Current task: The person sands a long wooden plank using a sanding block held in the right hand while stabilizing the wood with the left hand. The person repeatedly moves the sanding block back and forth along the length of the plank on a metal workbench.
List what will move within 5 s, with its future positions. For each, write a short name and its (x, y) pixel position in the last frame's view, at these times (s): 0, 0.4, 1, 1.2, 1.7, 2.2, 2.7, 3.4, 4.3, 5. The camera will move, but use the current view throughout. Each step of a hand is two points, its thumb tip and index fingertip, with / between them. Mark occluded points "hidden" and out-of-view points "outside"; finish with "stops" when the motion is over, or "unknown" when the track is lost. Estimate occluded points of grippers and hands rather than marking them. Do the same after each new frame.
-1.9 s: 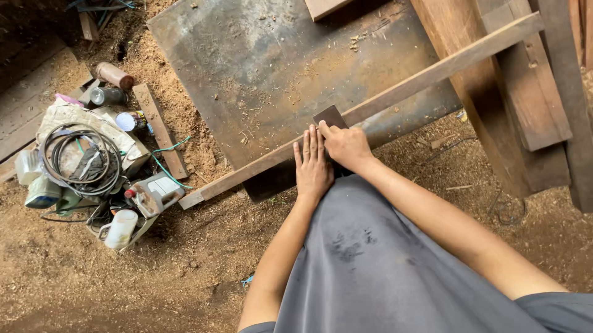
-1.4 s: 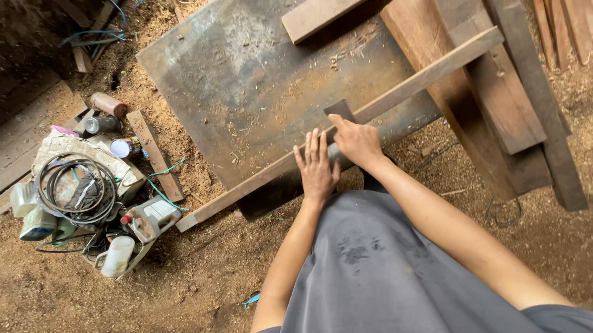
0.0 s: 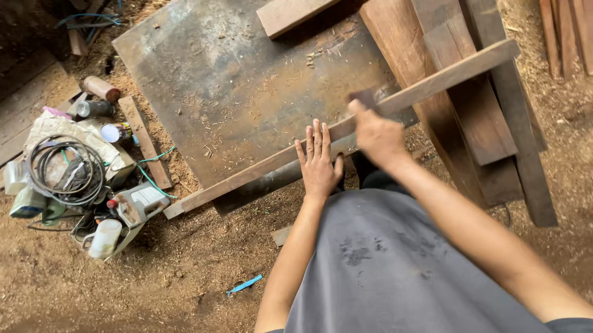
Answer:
dark brown sandpaper piece: (363, 102) (366, 104) (414, 80) (377, 96) (372, 97) (354, 98) (330, 123) (338, 116) (321, 127) (319, 120)
left hand: (340, 157)/(323, 126) (337, 165)/(324, 130) (343, 158)/(326, 127) (347, 156)/(326, 127) (327, 166)/(307, 148) (296, 189)/(279, 160) (292, 195)/(281, 164) (290, 196)/(280, 165) (293, 197)/(281, 164) (288, 186)/(278, 161)
right hand: (363, 119)/(354, 104) (367, 123)/(359, 106) (409, 98)/(405, 81) (379, 114)/(368, 100) (369, 112)/(362, 101) (351, 111)/(339, 103) (325, 135)/(318, 124) (331, 126)/(328, 116) (311, 139)/(310, 127) (315, 134)/(322, 124)

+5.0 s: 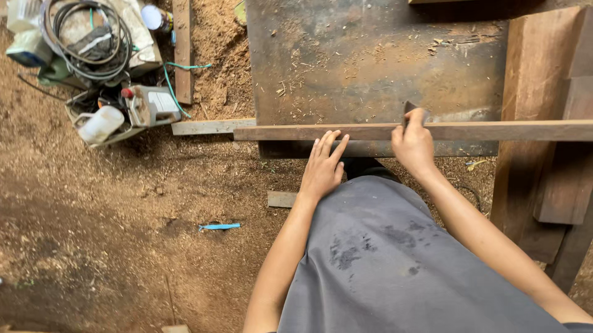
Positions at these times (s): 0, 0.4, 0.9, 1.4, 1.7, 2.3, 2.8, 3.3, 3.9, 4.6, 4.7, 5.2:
dark brown sandpaper piece: (410, 112) (415, 116) (300, 134) (295, 130) (297, 127) (327, 130) (354, 130) (336, 127) (307, 127) (318, 134) (308, 134) (338, 134)
left hand: (342, 164)/(347, 135) (326, 157)/(326, 134) (275, 160)/(268, 140) (266, 160)/(260, 139) (256, 153)/(250, 136) (258, 155)/(250, 132) (278, 170)/(276, 135) (287, 169)/(286, 132) (284, 170)/(286, 133) (286, 167)/(293, 137) (284, 163)/(290, 133) (320, 153)/(318, 128)
right hand: (399, 125)/(408, 117) (401, 125)/(406, 133) (289, 143)/(298, 144) (282, 136)/(290, 139) (285, 137)/(293, 142) (316, 133)/(319, 146) (339, 129)/(350, 126) (323, 127)/(329, 123) (297, 134)/(300, 127) (309, 137)/(312, 133) (300, 141)/(304, 137) (330, 137)/(334, 133)

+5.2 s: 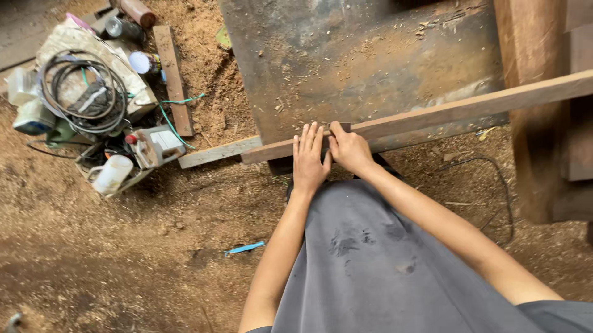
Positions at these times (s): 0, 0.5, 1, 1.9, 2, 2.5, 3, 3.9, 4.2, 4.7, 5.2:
dark brown sandpaper piece: (341, 130) (369, 117) (375, 118) (489, 100) (534, 80) (554, 69) (519, 80) (504, 83) (556, 66) (522, 70) (445, 86)
left hand: (328, 152)/(321, 129) (360, 159)/(350, 127) (359, 164)/(351, 129) (426, 148)/(427, 108) (440, 144)/(439, 104) (461, 138)/(460, 99) (474, 139)/(483, 99) (481, 137)/(483, 96) (480, 131)/(487, 91) (450, 131)/(451, 93) (394, 148)/(388, 109)
right hand: (335, 134)/(337, 129) (356, 122)/(359, 116) (367, 127)/(370, 125) (469, 102)/(472, 105) (518, 90)/(520, 97) (542, 78)/(545, 82) (509, 88)/(511, 86) (487, 92)/(491, 91) (548, 69)/(542, 75) (511, 75)/(507, 79) (423, 95)/(427, 92)

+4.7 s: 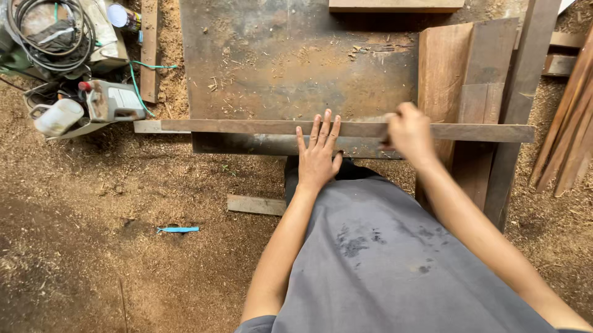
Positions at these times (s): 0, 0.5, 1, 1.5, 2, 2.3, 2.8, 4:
dark brown sandpaper piece: (400, 114) (336, 109) (360, 114) (310, 108) (258, 114) (286, 117) (263, 124) (336, 121)
left hand: (340, 154)/(338, 117) (289, 155)/(283, 116) (253, 153)/(249, 119) (243, 153)/(236, 118) (239, 147)/(224, 117) (227, 144)/(215, 117) (214, 149)/(201, 123) (284, 160)/(277, 127)
right hand: (389, 115)/(389, 119) (317, 111)/(322, 110) (352, 111)/(355, 113) (300, 108)/(306, 109) (252, 113)/(258, 111) (277, 120)/(283, 120) (255, 127)/(261, 128) (325, 125)/(330, 122)

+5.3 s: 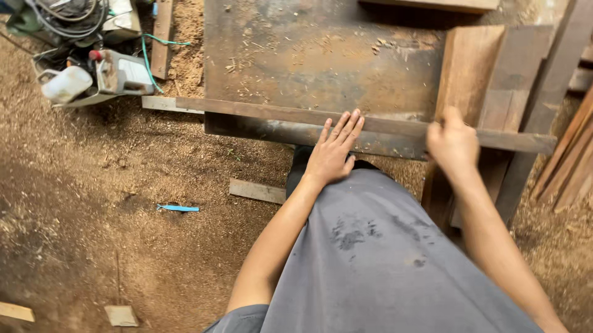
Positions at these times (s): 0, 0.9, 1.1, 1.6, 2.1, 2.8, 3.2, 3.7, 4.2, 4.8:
dark brown sandpaper piece: (447, 120) (287, 93) (296, 103) (263, 104) (249, 107) (240, 106) (202, 105) (223, 113) (256, 119) (300, 112)
left hand: (352, 157)/(361, 118) (252, 141)/(250, 106) (241, 142)/(237, 104) (226, 139)/(226, 103) (214, 146)/(215, 111) (185, 134)/(185, 108) (182, 123)/(185, 105) (192, 137)/(196, 112) (225, 145)/(228, 115) (250, 142)/(252, 109)
right hand: (436, 121)/(443, 117) (278, 98)/(284, 93) (282, 105)/(288, 99) (251, 105)/(255, 101) (241, 110)/(247, 108) (230, 106)/(235, 103) (197, 111)/(200, 107) (217, 119)/(223, 118) (247, 115)/(253, 112) (287, 115)/(293, 114)

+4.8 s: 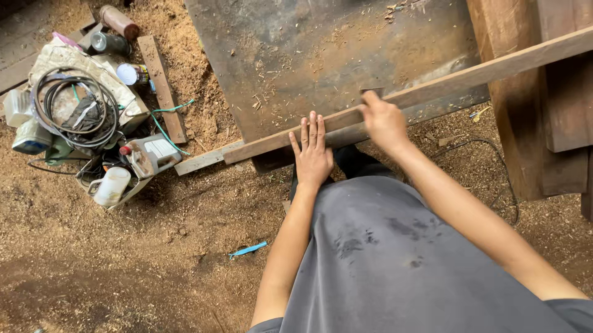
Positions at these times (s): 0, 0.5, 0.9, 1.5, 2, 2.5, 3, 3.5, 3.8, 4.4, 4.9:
dark brown sandpaper piece: (372, 95) (370, 106) (378, 105) (378, 109) (368, 110) (353, 113) (362, 111) (371, 109) stops
left hand: (327, 150)/(319, 117) (332, 154)/(322, 117) (332, 162)/(323, 120) (332, 165)/(323, 121) (334, 164)/(323, 120) (330, 158)/(316, 120) (322, 159)/(312, 120) stops
right hand: (360, 105)/(364, 101) (374, 120)/(372, 117) (354, 124)/(367, 109) (359, 132)/(368, 117) (353, 130)/(358, 118) (339, 135)/(344, 120) (349, 132)/(357, 114) (353, 128)/(363, 111) (349, 130)/(357, 113) stops

